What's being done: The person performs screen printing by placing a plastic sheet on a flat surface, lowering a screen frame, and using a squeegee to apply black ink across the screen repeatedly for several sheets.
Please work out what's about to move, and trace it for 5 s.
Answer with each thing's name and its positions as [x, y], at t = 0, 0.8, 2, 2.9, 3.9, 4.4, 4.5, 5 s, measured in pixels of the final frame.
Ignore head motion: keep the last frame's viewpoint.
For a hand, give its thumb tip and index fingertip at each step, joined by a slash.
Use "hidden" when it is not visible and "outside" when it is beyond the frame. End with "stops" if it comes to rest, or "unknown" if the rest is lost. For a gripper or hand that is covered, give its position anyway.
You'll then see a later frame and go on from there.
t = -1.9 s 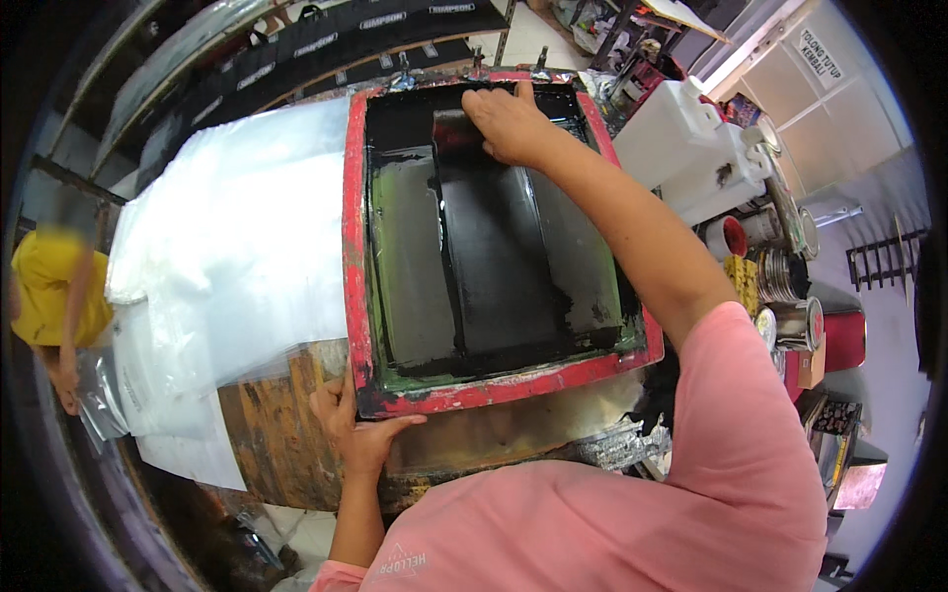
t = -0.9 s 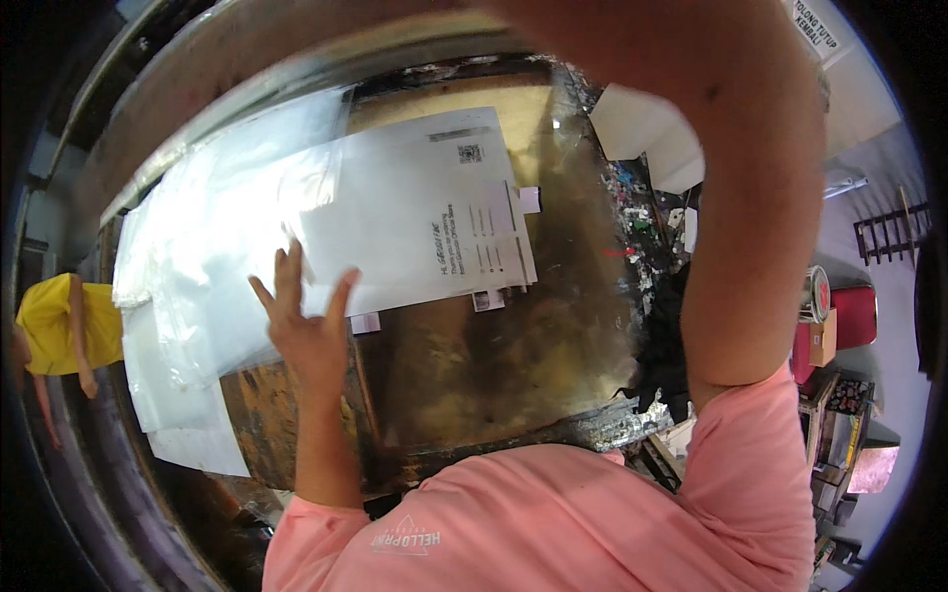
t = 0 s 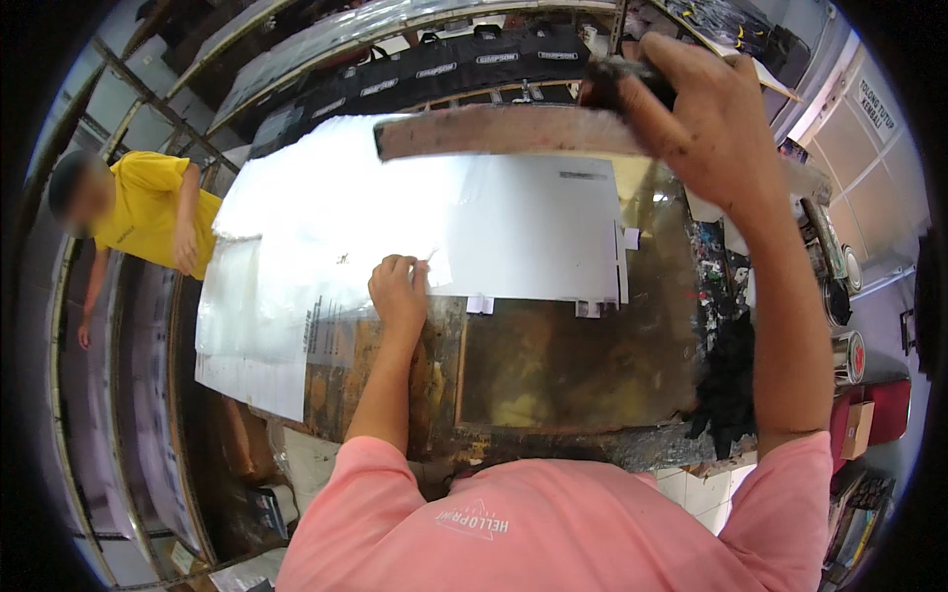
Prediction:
red wooden screen printing frame: [578, 130] [647, 134] [585, 249] [581, 209] [608, 123] [591, 134] [580, 123] [588, 203]
ink-stained squeegee: [630, 86] [609, 46] [581, 144] [629, 242] [651, 75] [607, 71] [608, 66] [610, 202]
clear plastic sheet: [363, 229] [483, 251] [412, 243] stops
clear plastic sheet: hidden hidden hidden hidden [399, 228] [495, 232] [493, 235] [441, 237]
left hand: [420, 261]/[411, 261] [615, 356]/[601, 283] [498, 382]/[460, 330] [510, 308]/[443, 247] [525, 309]/[482, 246] [612, 357]/[593, 289] [609, 361]/[593, 292] [484, 295]/[430, 227]
right hand: [636, 80]/[650, 46] [617, 68]/[666, 86] [589, 153]/[581, 128] [613, 260]/[645, 223] [615, 90]/[649, 61] [602, 79]/[655, 76] [601, 83]/[655, 78] [606, 219]/[629, 173]

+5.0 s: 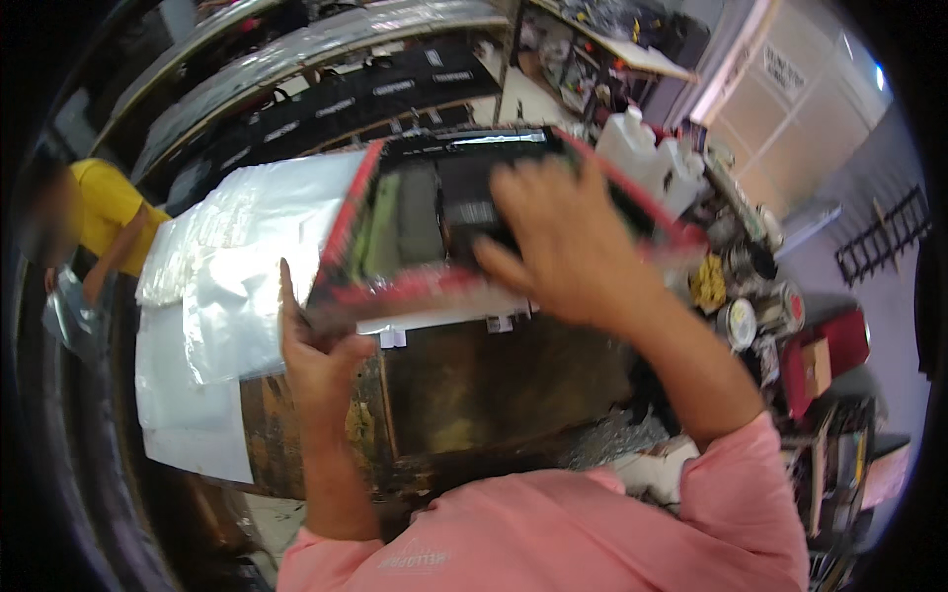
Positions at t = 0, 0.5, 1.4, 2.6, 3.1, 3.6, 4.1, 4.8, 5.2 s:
red wooden screen printing frame: [481, 222] [486, 255] [457, 192] [458, 149] [492, 148] [494, 146] [496, 236] [473, 249] [473, 249]
ink-stained squeegee: [496, 219] [495, 306] [523, 181] [517, 99] [499, 87] [496, 91] [515, 242] [475, 200] [504, 304]
clear plastic sheet: hidden hidden hidden [264, 312] [396, 264] [398, 266] [324, 285] stops
left hand: [389, 332]/[330, 273] [437, 409]/[381, 358] [418, 323]/[345, 278] [289, 307]/[283, 308] [534, 358]/[502, 298] [541, 364]/[509, 309] [412, 350]/[357, 297] [429, 416]/[383, 368] [434, 387]/[378, 339]
right hand: [494, 237]/[512, 187] [518, 305]/[504, 292] [523, 200]/[549, 160] [513, 97]/[529, 57] [472, 91]/[535, 81] [475, 94]/[547, 88] [526, 262]/[520, 216] [495, 210]/[480, 192] [512, 321]/[510, 296]

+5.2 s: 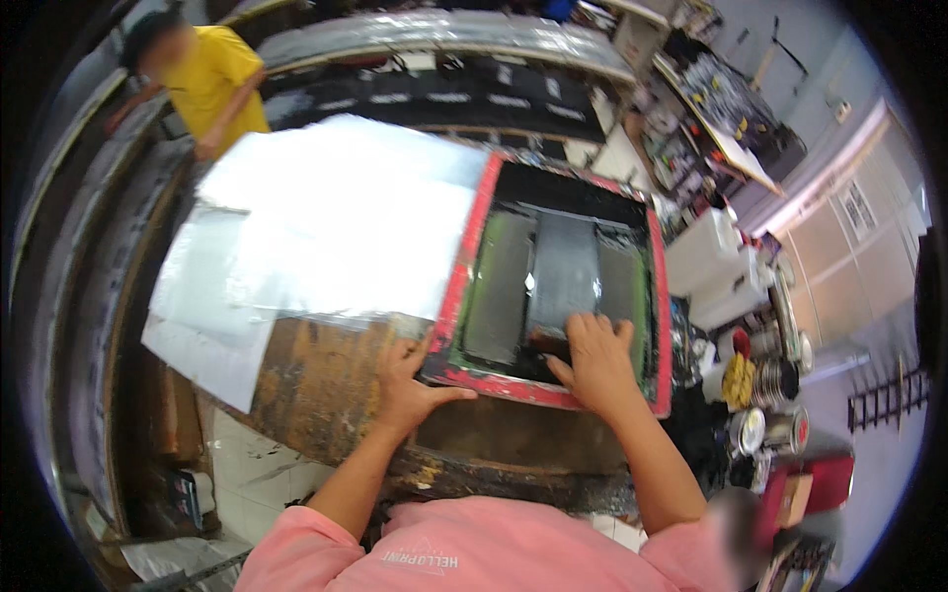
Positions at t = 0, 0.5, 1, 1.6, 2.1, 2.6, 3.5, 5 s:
red wooden screen printing frame: [555, 281] [570, 208] [577, 192] [600, 171] [607, 180] [619, 182] [611, 182] [573, 242]
ink-stained squeegee: [563, 340] [635, 205] [639, 172] [653, 133] [646, 150] [650, 151] [644, 149] [632, 280]
clear plastic sheet: [400, 252] [449, 284] [311, 273] [467, 269] [509, 259] [509, 259] [509, 259] hidden
clear plastic sheet: hidden hidden hidden [504, 259] [525, 257] [469, 272] [480, 265] [390, 259]
left hand: [470, 394]/[434, 331] [479, 350]/[429, 294] [282, 288]/[249, 271] [547, 383]/[522, 310] [537, 447]/[535, 380] [541, 359]/[502, 303] [562, 396]/[549, 334] [490, 338]/[430, 263]
right hand: [564, 358]/[571, 335] [640, 213]/[666, 187] [657, 177]/[676, 152] [640, 150]/[662, 132] [634, 148]/[670, 164] [637, 151]/[654, 131] [620, 141]/[664, 164] [618, 296]/[650, 267]

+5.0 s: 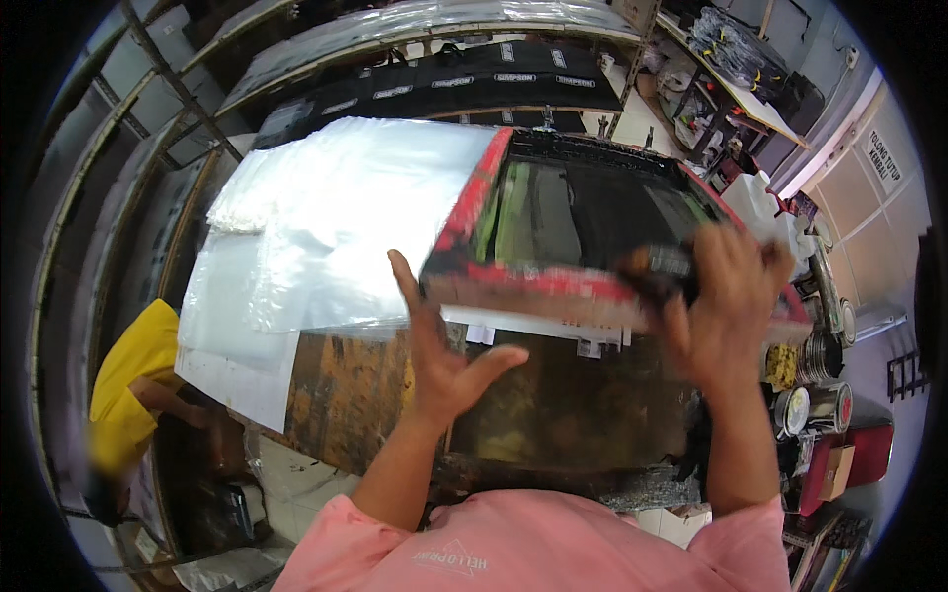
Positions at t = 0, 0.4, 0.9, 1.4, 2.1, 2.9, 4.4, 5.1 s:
red wooden screen printing frame: [600, 229] [585, 126] [602, 170] [684, 214] [669, 213] [585, 287] [638, 193] [638, 164]
ink-stained squeegee: [670, 271] [710, 103] [688, 145] [677, 149] [670, 153] [585, 255] [681, 149] [634, 235]
clear plastic sheet: [400, 266] [486, 240] [288, 287] [288, 287] [288, 287] hidden hidden hidden
clear plastic sheet: hidden hidden hidden [501, 262] [324, 302] stops
clear plastic sheet: hidden hidden hidden hidden hidden hidden [404, 253] [501, 259]
left hand: [517, 342]/[444, 264] [500, 298]/[449, 254] [328, 327]/[276, 293] [606, 377]/[585, 306] [512, 312]/[468, 236] [492, 419]/[451, 355] [521, 350]/[478, 282] [595, 393]/[581, 330]
right hand: [655, 291]/[689, 254] [741, 128]/[739, 76] [704, 151]/[716, 107] [661, 152]/[694, 128] [658, 173]/[688, 141] [603, 261]/[593, 246] [679, 154]/[694, 115] [648, 137]/[701, 137]

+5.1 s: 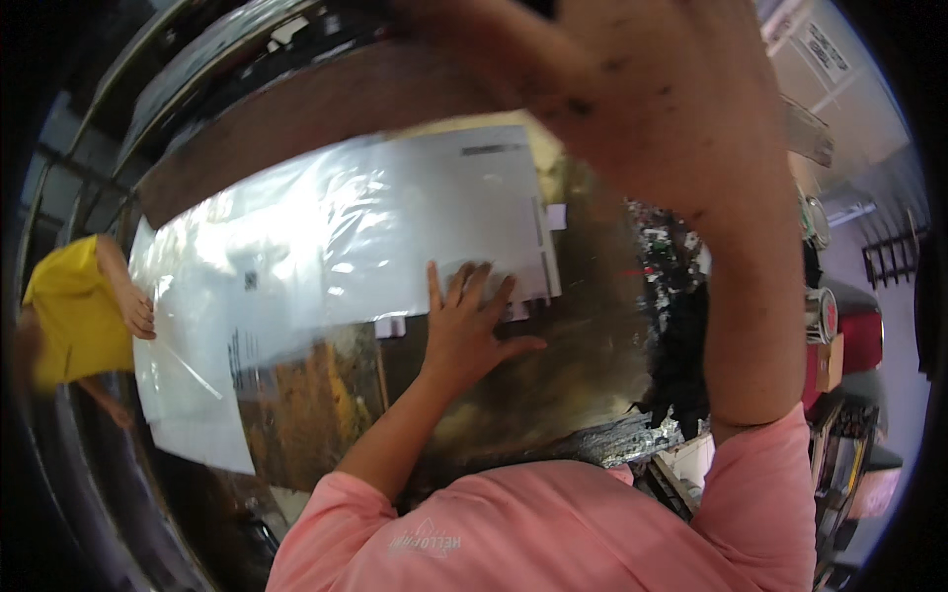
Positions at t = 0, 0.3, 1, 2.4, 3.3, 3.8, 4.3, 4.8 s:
red wooden screen printing frame: [467, 81] [498, 203] [508, 229] [440, 101] [528, 110] [505, 217] [497, 224] [497, 224]
ink-stained squeegee: [500, 175] [493, 215] [483, 130] [568, 17] [465, 4] [504, 241] [481, 132] [510, 293]
clear plastic sheet: [393, 229] [267, 295] [267, 295] [218, 320] [185, 319] [185, 319] hidden hidden
clear plastic sheet: hidden hidden hidden hidden [394, 251] [327, 259] stops
left hand: [539, 347]/[506, 281] [349, 347]/[272, 259] [437, 406]/[378, 352] [214, 342]/[179, 339] [558, 346]/[525, 267] [408, 363]/[348, 299] [432, 401]/[379, 353] [432, 379]/[376, 332]
right hand: [421, 40]/[542, 10] [503, 235]/[519, 171] [500, 127]/[487, 112] [637, 40]/outside [502, 65]/[588, 39] [550, 250]/[522, 190] [494, 127]/[485, 119] [519, 309]/[523, 280]

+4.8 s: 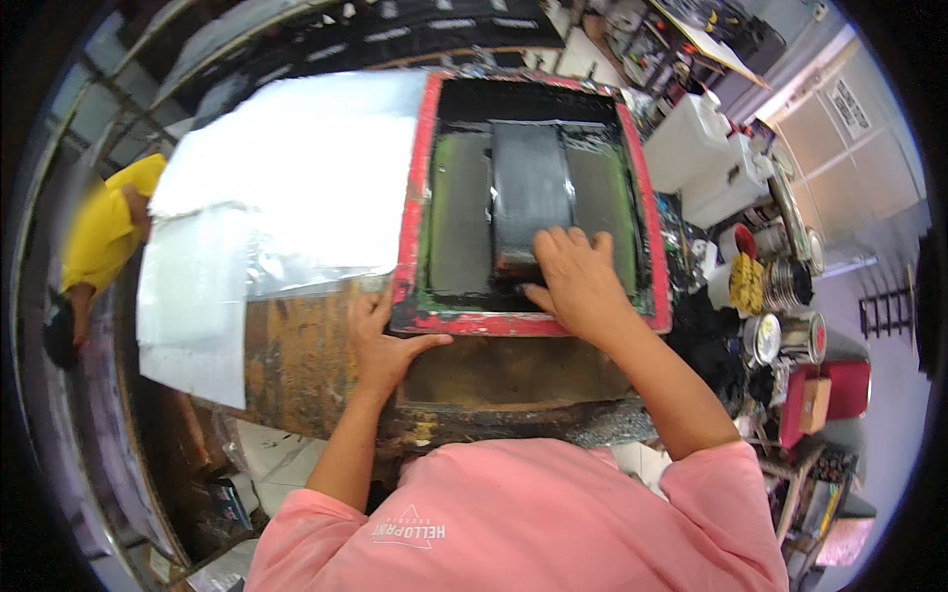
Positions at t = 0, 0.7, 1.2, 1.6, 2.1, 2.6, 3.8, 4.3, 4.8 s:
red wooden screen printing frame: [530, 204] [508, 60] [554, 101] [580, 90] [545, 80] [539, 212] [496, 96] [468, 73] [593, 102]
ink-stained squeegee: [530, 266] [594, 6] [593, 52] [589, 32] [550, 208] [530, 282] [584, 62] [562, 22] [574, 42]
clear plastic sheet: [355, 215] [405, 199] [265, 242] [265, 242] [265, 242] [265, 242] hidden hidden hidden
clear plastic sheet: hidden hidden [358, 192] [478, 181] [496, 183] [496, 183] [397, 197] [278, 236] [277, 223]
left hand: [443, 342]/[397, 289] [386, 222]/[337, 201] [446, 307]/[411, 244] [559, 326]/[530, 254] [517, 304]/[493, 246] [442, 347]/[396, 300] [453, 279]/[389, 229] [237, 277]/[204, 266] [551, 306]/[526, 232]
right hand: [536, 283]/[544, 256] [651, 36]/[624, 6] [555, 39]/[624, 63] [557, 32]/[627, 48] [547, 58]/[595, 43] [556, 285]/[543, 270] [600, 62]/[617, 21] [580, 15]/[610, 19] [552, 22]/[611, 43]

